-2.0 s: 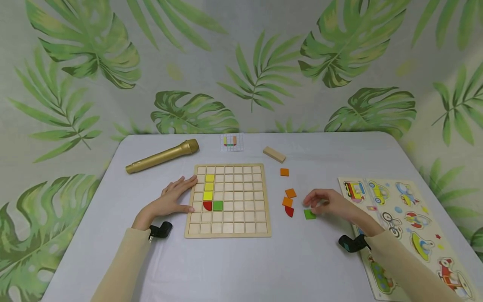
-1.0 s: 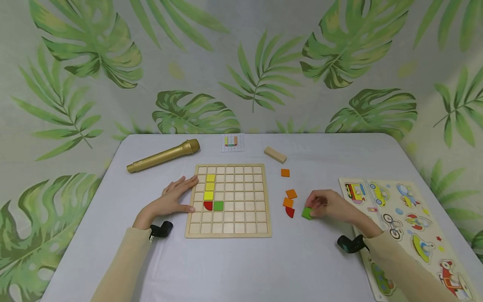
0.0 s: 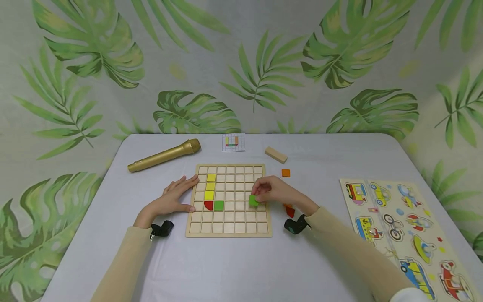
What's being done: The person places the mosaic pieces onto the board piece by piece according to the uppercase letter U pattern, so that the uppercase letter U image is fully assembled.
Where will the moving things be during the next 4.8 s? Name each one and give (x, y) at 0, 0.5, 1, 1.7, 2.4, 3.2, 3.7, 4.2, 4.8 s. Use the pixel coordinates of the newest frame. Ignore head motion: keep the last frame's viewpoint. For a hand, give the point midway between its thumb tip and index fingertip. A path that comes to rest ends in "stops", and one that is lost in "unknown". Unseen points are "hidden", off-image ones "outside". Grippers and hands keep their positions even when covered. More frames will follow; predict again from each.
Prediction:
green square tile: (254, 200) (229, 205) stops
red quarter-circle tile: (291, 212) (291, 212) (291, 212) (291, 212) (291, 212) (291, 211) (291, 210) (277, 203) (246, 203)
right hand: (256, 197) (233, 200) (234, 202) (265, 195) (295, 202) (293, 212) (293, 208) (277, 201) (250, 199)

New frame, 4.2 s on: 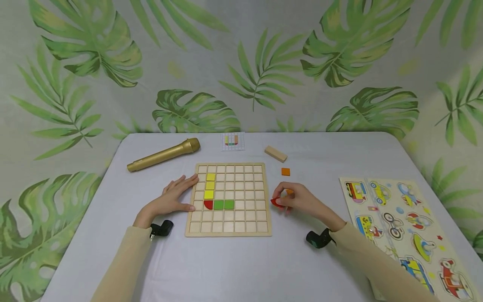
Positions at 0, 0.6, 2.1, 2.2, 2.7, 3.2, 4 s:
red quarter-circle tile: (277, 202) (246, 202) (239, 204) stops
right hand: (277, 200) (250, 198) (254, 192) (261, 190) (290, 184) (294, 189) (293, 189)

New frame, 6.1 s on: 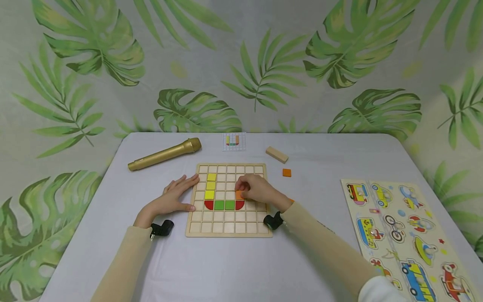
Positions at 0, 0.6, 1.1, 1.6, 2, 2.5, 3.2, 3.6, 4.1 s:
orange square tile: (288, 203) (288, 203) (288, 203) (288, 203) (288, 203) (288, 202) (286, 204) (284, 197) (268, 187)
right hand: (242, 192) (250, 187) (279, 184) (295, 187) (294, 194) (291, 200) (289, 202) (286, 193) (269, 183)

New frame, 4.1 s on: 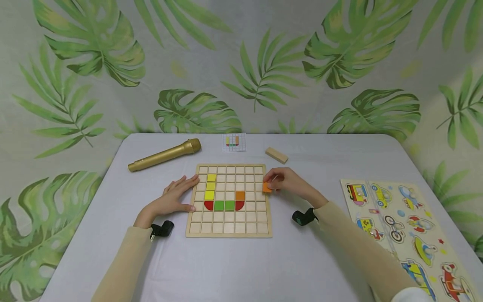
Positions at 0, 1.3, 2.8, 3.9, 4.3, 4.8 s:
orange square tile: (267, 187) (239, 186) stops
orange square tile: (286, 173) (286, 173) (286, 173) (287, 173) (271, 172) (245, 175)
right hand: (268, 183) (242, 183) (291, 165) (290, 171) (274, 169) (248, 172)

